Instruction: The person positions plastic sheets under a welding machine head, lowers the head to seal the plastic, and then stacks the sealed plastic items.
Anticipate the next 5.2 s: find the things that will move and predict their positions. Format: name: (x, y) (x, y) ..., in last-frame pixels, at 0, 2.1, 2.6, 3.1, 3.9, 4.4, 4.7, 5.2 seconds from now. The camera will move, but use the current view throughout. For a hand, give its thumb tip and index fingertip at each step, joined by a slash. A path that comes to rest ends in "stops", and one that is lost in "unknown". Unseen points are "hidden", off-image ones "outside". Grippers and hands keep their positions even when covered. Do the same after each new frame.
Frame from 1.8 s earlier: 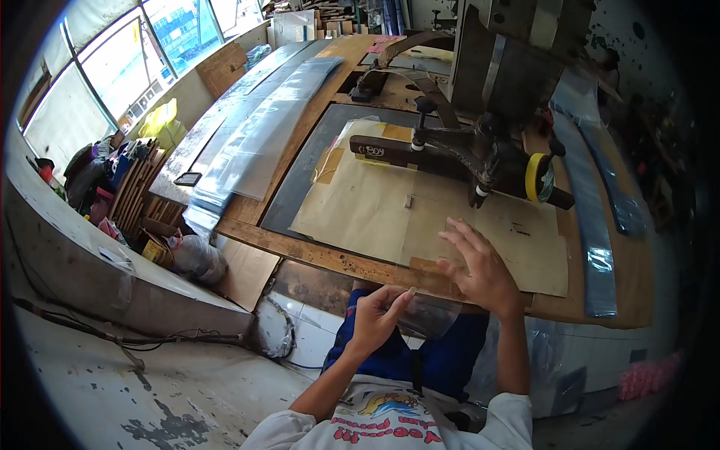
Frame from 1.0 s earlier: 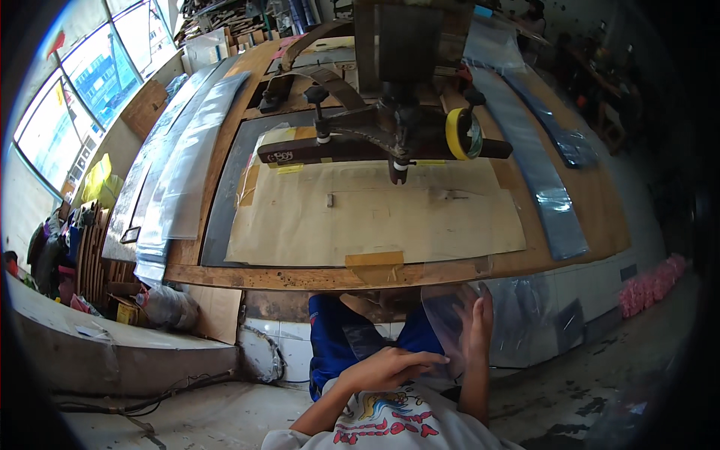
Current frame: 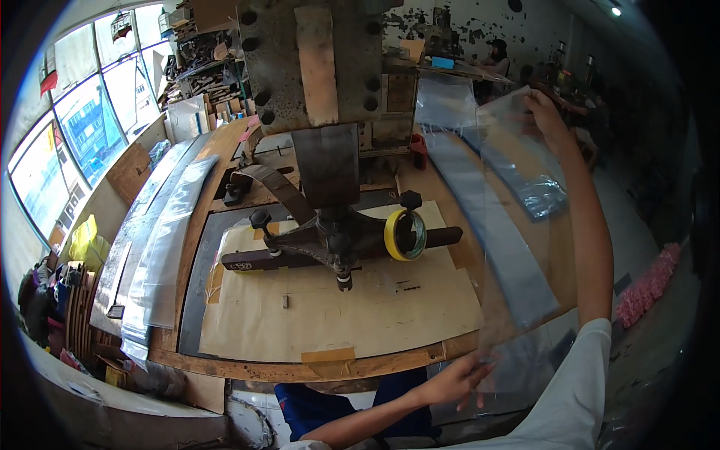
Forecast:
clear plastic sleeve: (512, 242) (471, 230) stops
clear plastic sleeve: hidden hidden hidden (157, 250) (159, 266) (212, 347) (241, 377) (285, 375)
clear plastic sleeve: hidden hidden hidden hidden (163, 278) (175, 287) stops

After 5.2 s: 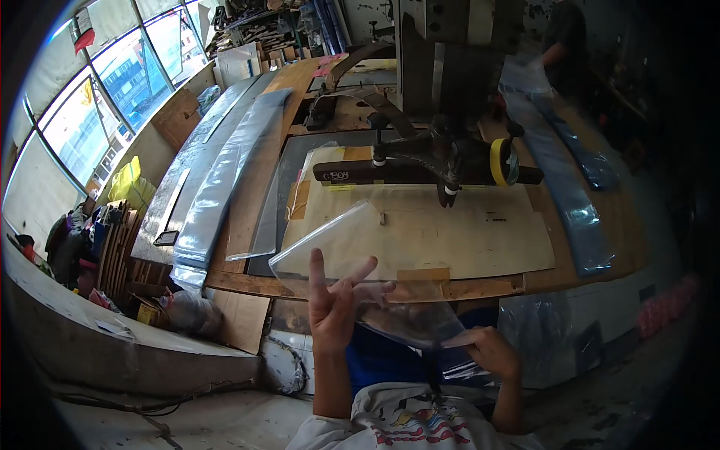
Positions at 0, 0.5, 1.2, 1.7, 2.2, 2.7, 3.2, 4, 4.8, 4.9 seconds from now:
clear plastic sleeve: (377, 292) (429, 263) (448, 264) (436, 247) (432, 238) (435, 235) (439, 236) (432, 234) (428, 226) (426, 225)
left hand: (339, 287)/(315, 239) (412, 282)/(424, 259) (426, 297)/(412, 257) (418, 334)/(402, 316) (405, 290)/(416, 279) (408, 278)/(418, 269) (415, 284)/(423, 277) (318, 157)/(307, 178) (366, 159)/(382, 148) (367, 162)/(386, 149)
right hand: (464, 344)/(446, 339) (459, 293)/(462, 282) (480, 307)/(472, 282) (437, 254)/(439, 224) (420, 266)/(426, 242) (419, 295)/(427, 251) (424, 288)/(431, 244) (427, 293)/(434, 239) (431, 285)/(434, 232) (435, 289)/(436, 239)

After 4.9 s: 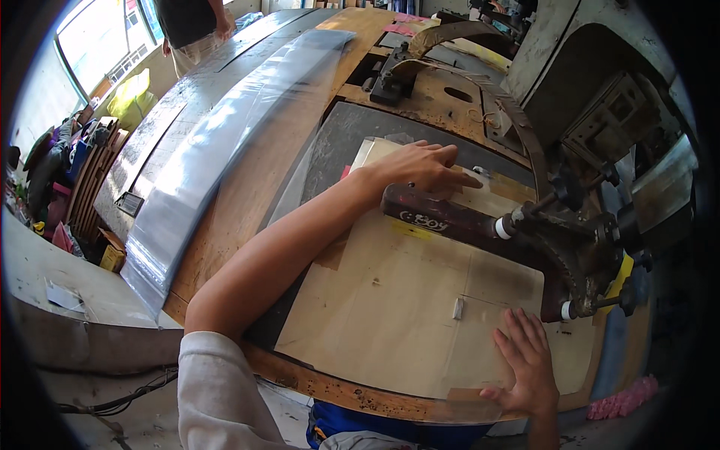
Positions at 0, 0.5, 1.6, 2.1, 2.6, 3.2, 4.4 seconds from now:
right hand: (473, 394)/(495, 330) (472, 394)/(488, 343) (488, 373)/(497, 326) (490, 367)/(494, 330) (475, 388)/(485, 340) (458, 400)/(476, 340) (454, 409)/(453, 355)

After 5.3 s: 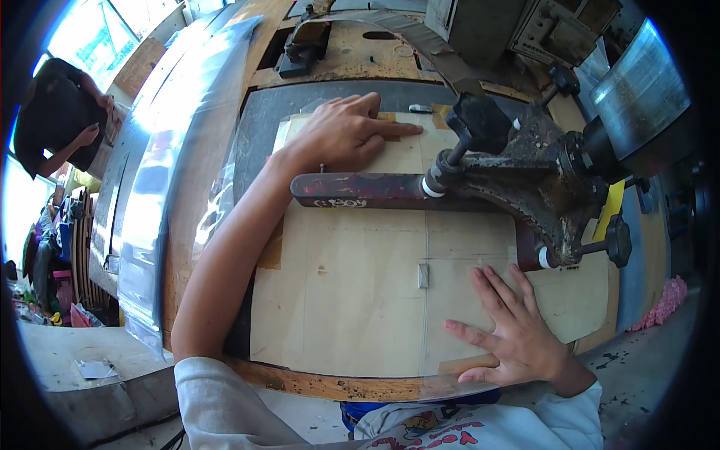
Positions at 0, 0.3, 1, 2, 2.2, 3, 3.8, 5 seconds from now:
clear plastic sleeve: (467, 270) (465, 270) (469, 259) (467, 247) (481, 255) (457, 247) (446, 244) (446, 244)
left hand: (375, 130)/(417, 125) (373, 128)/(416, 122) (369, 119)/(398, 116) (375, 121)/(408, 103) (399, 124)/(429, 108) (222, 147)/(224, 130) (392, 349)/(352, 331) (380, 310)/(371, 300)
right hand: (458, 379)/(443, 324) (458, 377)/(444, 322) (458, 377)/(446, 319) (506, 356)/(505, 351) (513, 369)/(514, 359) (495, 365)/(499, 361) (446, 309)/(454, 293) (449, 276)/(459, 262)

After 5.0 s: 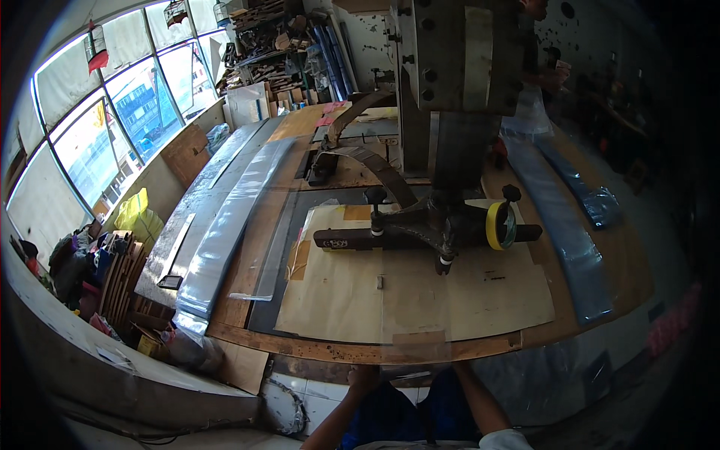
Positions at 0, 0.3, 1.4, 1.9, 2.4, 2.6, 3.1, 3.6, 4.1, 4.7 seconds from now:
clear plastic sleeve: (415, 292) (415, 292) (415, 292) (419, 287) (421, 291) (421, 294) (449, 365) (450, 378) (484, 375) (598, 285)
left hand: (378, 366)/(371, 360) (380, 368)/(371, 358) (399, 367)/(376, 351) (389, 359)/(390, 364) (393, 356)/(400, 359) (392, 357)/(401, 362) (430, 373)/(433, 370) (436, 380)/(442, 361) (468, 369)/(484, 358) (671, 113)/(647, 72)
right hand: (445, 347)/(455, 335) (447, 347)/(457, 333) (441, 341)/(450, 331) (460, 372)/(458, 354) (414, 316)/(413, 288) (408, 318)/(406, 286) (447, 337)/(453, 325) (433, 341)/(421, 317) (528, 367)/(519, 346) (518, 376)/(519, 366)

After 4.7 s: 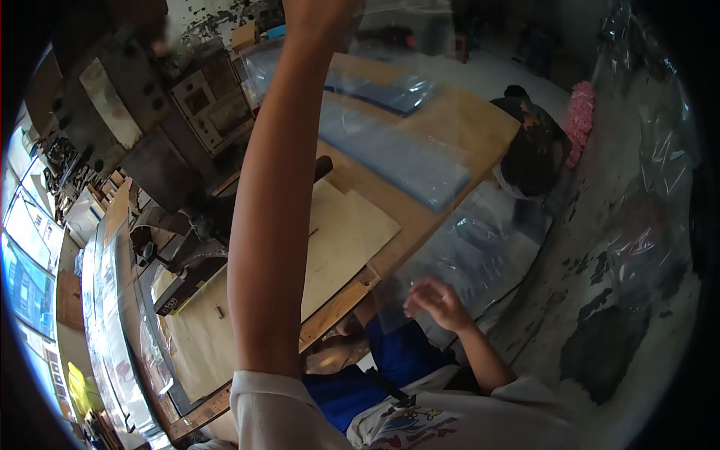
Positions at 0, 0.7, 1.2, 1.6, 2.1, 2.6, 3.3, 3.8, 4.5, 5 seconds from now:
clear plastic sleeve: (411, 169) (362, 140) (354, 142) (351, 138) (349, 138) (336, 147) stops
clear plastic sleeve: hidden hidden (111, 331) (111, 330) (112, 336) (125, 377) (220, 374) (274, 335) (283, 302) (281, 299)
left hand: outside (198, 412)/(181, 396) (135, 392)/(137, 396) (157, 395)/(141, 390) (141, 401)/(139, 417) (235, 432)/(220, 436) (234, 437)/(244, 400) (291, 368)/(270, 348) (344, 365)/(343, 359) (348, 365)/(345, 359)
right hand: (412, 299)/(407, 288) (452, 148)/(453, 153) (465, 149)/(464, 142) (416, 176)/(414, 159) (406, 173)/(409, 158) (313, 406)/(292, 400) (341, 385)/(324, 403) (359, 380)/(321, 354) (289, 314)/(268, 295) (283, 358)/(254, 329)

